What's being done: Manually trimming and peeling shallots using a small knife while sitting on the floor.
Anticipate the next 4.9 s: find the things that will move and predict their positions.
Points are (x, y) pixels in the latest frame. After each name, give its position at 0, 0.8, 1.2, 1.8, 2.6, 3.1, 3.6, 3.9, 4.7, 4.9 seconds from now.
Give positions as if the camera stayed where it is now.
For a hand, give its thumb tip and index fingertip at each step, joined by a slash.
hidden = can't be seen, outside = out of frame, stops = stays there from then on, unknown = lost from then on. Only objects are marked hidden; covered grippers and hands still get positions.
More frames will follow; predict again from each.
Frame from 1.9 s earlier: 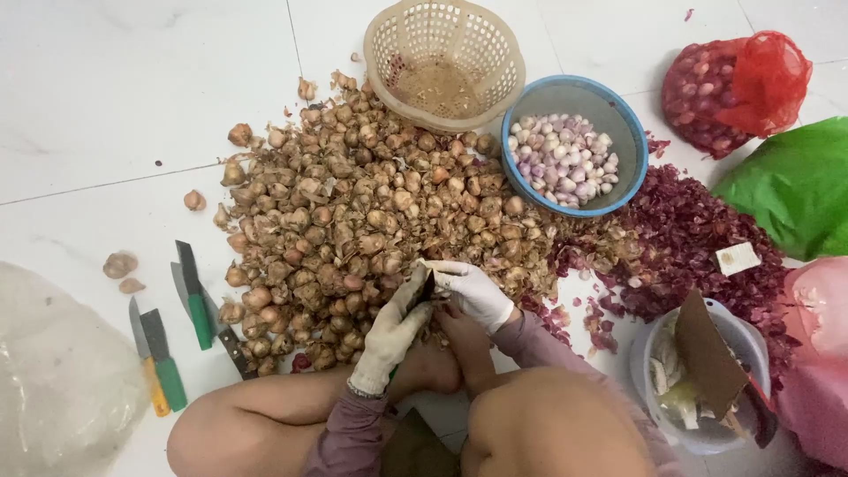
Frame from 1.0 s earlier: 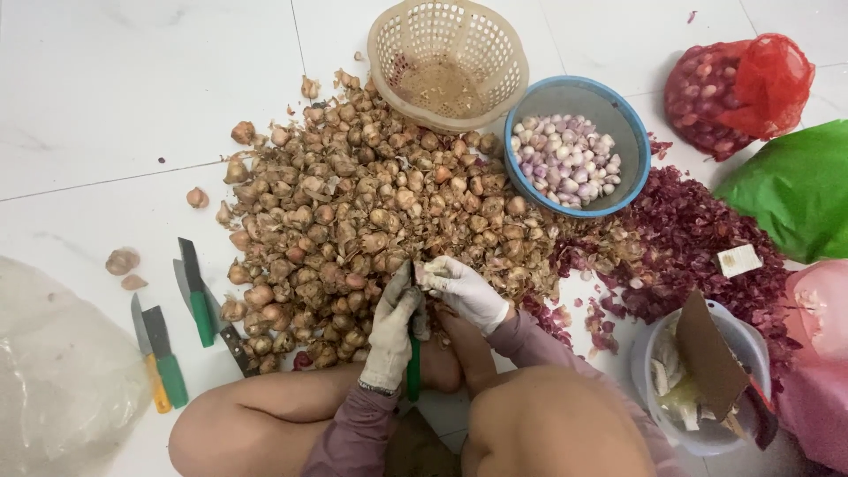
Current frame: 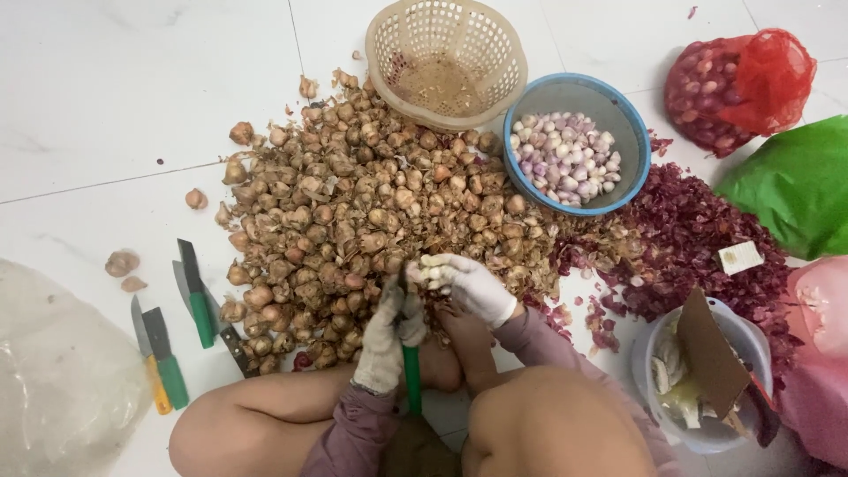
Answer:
green-handled knife: (408, 337) (401, 332) (418, 339) (413, 338) (425, 337) (430, 332) (404, 331) (409, 335) stops
round shallot: hidden (448, 266) (442, 263) (430, 272) (422, 275) (416, 277) (416, 278) (423, 275) (423, 280) (415, 281)
left hand: (392, 293)/(394, 278) (395, 292)/(382, 262) (424, 305)/(419, 267) (422, 307)/(411, 260) (422, 288)/(409, 265) (419, 289)/(406, 267) (384, 276)/(403, 304) (416, 303)/(412, 259) (412, 290)/(410, 262) (414, 290)/(411, 262)
right hand: (437, 268)/(427, 259) (446, 280)/(444, 248) (445, 268)/(436, 245) (436, 275)/(430, 255) (428, 281)/(424, 263) (426, 275)/(417, 263) (425, 270)/(418, 259) (426, 275)/(418, 260) (418, 299)/(426, 278) (422, 279)/(421, 266)

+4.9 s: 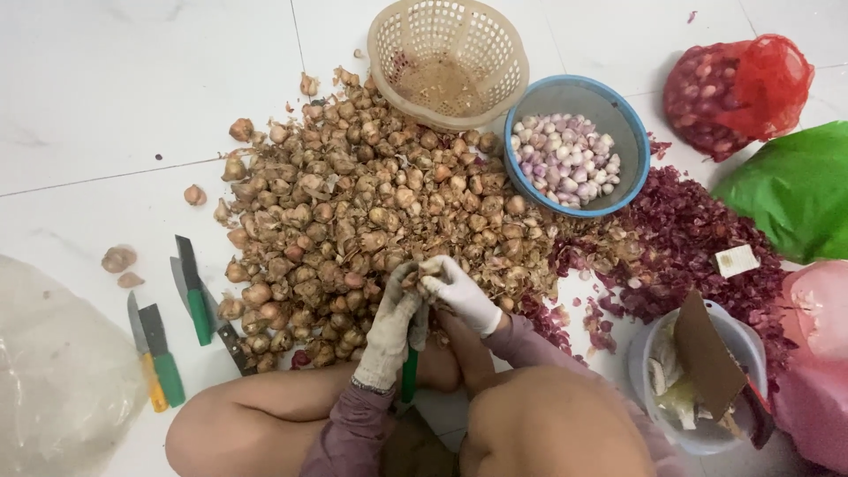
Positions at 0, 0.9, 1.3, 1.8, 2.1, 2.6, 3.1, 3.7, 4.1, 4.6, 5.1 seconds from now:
green-handled knife: (413, 337) (420, 331) (423, 335) (416, 331) (379, 322) (405, 336) (409, 324) (401, 336) (395, 329) (406, 324) (408, 326)
round shallot: (415, 280) (423, 274) (425, 277) (423, 281) (431, 275) (427, 270) (428, 270) (418, 277) (427, 275) stops
left hand: (415, 288)/(412, 261) (425, 292)/(418, 260) (415, 287)/(414, 267) (391, 281)/(410, 291) (341, 279)/(353, 264) (415, 298)/(407, 261) (425, 295)/(414, 264) (389, 281)/(391, 287) (378, 282)/(383, 284) (429, 305)/(416, 261) (428, 298)/(414, 256)
right hand: (422, 278)/(422, 265) (428, 276)/(433, 272) (420, 285)/(425, 279) (434, 287)/(416, 265) (442, 275)/(428, 258) (430, 268)/(424, 250) (425, 268)/(429, 266) (425, 270)/(414, 260) stops

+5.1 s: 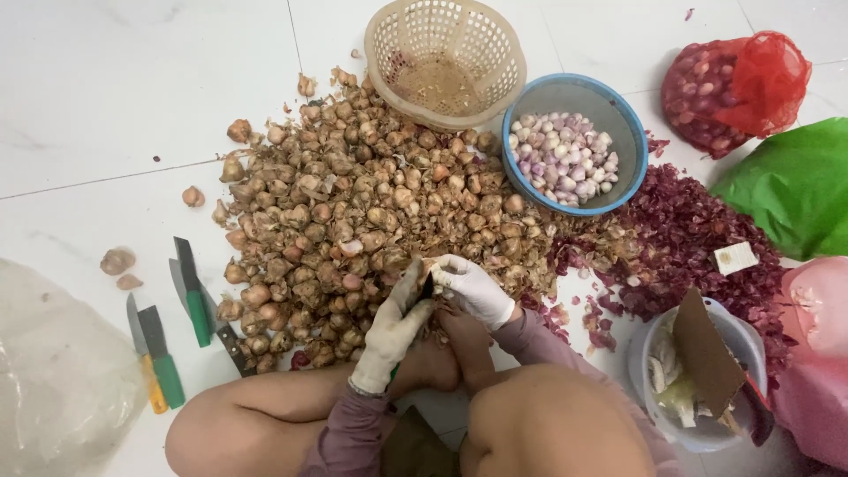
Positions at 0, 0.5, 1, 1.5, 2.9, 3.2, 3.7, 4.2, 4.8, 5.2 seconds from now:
green-handled knife: (408, 326) (400, 338) (406, 334) (406, 337) (400, 338) (397, 332) (373, 324) (350, 318) (379, 323) (387, 322)
round shallot: (431, 270) (425, 275) (430, 273) (440, 268) (432, 274) (465, 231) hidden hidden hidden hidden
slender shallot: hidden hidden hidden hidden hidden hidden hidden (343, 234) (381, 260) (398, 258)
left hand: (428, 298)/(414, 256) (396, 287)/(392, 264) (414, 291)/(409, 261) (404, 292)/(390, 256) (384, 290)/(388, 290) (378, 284)/(386, 273) (355, 291)/(356, 278) (336, 289)/(330, 277) (369, 300)/(361, 261) (390, 305)/(378, 264)
right hand: (431, 273)/(432, 269) (429, 277)/(419, 260) (428, 275)/(418, 245) (441, 264)/(433, 252) (440, 260)/(423, 255) (487, 226)/(475, 213) (422, 259)/(410, 250) (346, 255)/(346, 250) (381, 255)/(378, 252) (391, 267)/(395, 252)

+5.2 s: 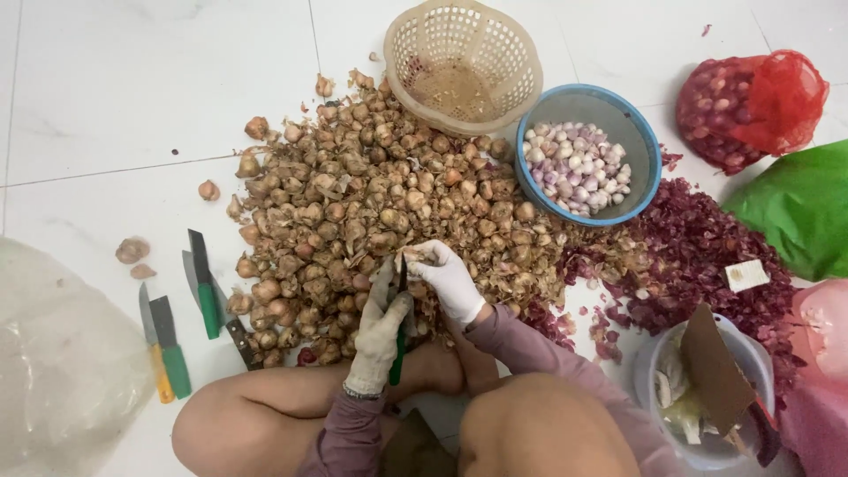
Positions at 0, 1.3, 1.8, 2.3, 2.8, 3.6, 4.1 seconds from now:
green-handled knife: (400, 319) (378, 315) (402, 322) (405, 312) (403, 324) (409, 317) (404, 328)
slender shallot: (413, 257) (422, 256) (421, 270) stops
left hand: (404, 303)/(393, 262) (358, 284)/(353, 264) (407, 286)/(402, 263) (425, 290)/(417, 269) (398, 289)/(394, 249) (434, 293)/(421, 278) (423, 299)/(409, 250)
right hand: (405, 265)/(410, 251) (430, 255)/(418, 248) (421, 266)/(413, 259) (427, 263)/(420, 257) stops

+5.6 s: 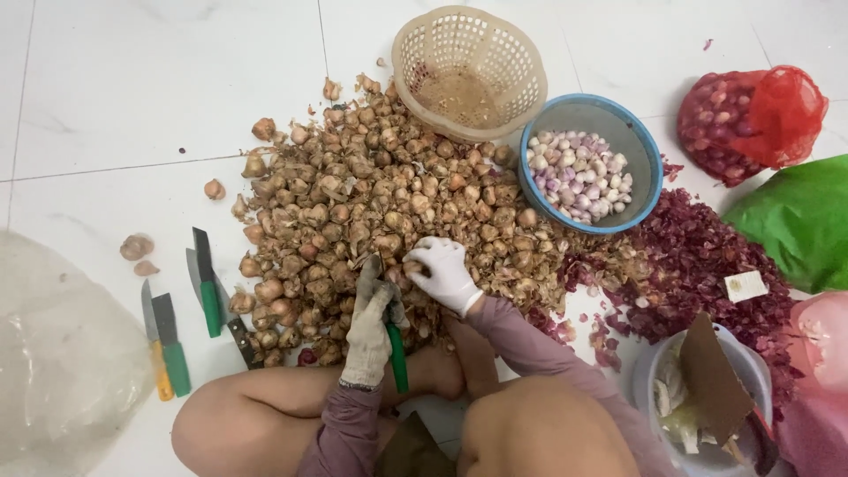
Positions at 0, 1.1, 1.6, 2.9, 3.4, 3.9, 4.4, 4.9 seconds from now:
green-handled knife: (390, 325) (406, 331) (390, 322) (407, 334) (412, 339) (415, 334) (414, 330) (395, 328)
small shallot: (413, 266) (421, 277) (421, 278) (430, 273) (421, 280) (436, 277) (430, 273) (483, 214)
left hand: (383, 287)/(372, 261) (393, 295)/(390, 274) (378, 284)/(372, 264) (420, 305)/(416, 271) (402, 297)/(404, 276) (428, 306)/(422, 267) (420, 303)/(416, 272) (383, 289)/(370, 264)
right hand: (409, 278)/(408, 261) (421, 266)/(415, 260) (426, 272)/(417, 266) (433, 273)/(430, 263) (423, 275)/(415, 264) (427, 278)/(425, 263) (426, 276)/(423, 257) (486, 226)/(477, 206)

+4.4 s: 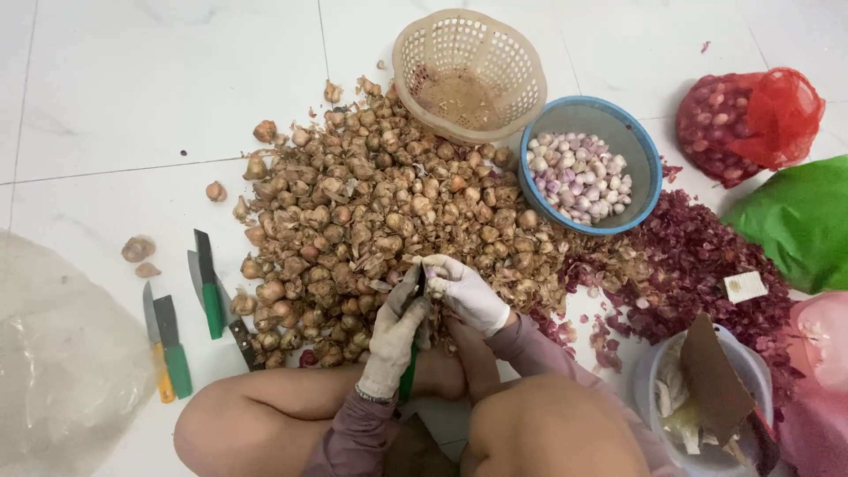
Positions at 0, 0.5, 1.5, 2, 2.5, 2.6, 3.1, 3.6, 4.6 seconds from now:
green-handled knife: (413, 333) (394, 330) hidden hidden (271, 333) (255, 348) (357, 328) (408, 326) (415, 340)
small shallot: (429, 276) (483, 216) hidden hidden hidden hidden hidden hidden hidden
small tan shallot: hidden hidden hidden hidden hidden (430, 213) (434, 238) (438, 266) (430, 282)
left hand: (419, 306)/(415, 275) (382, 291)/(369, 267) unknown
right hand: (425, 279)/(422, 260) (485, 229)/(476, 209) (491, 230)/(484, 218) (486, 230)/(478, 219) (437, 220)/(432, 211) (433, 222)/(430, 214) (442, 241)/(426, 222) (437, 266)/(435, 253) (430, 278)/(421, 271)

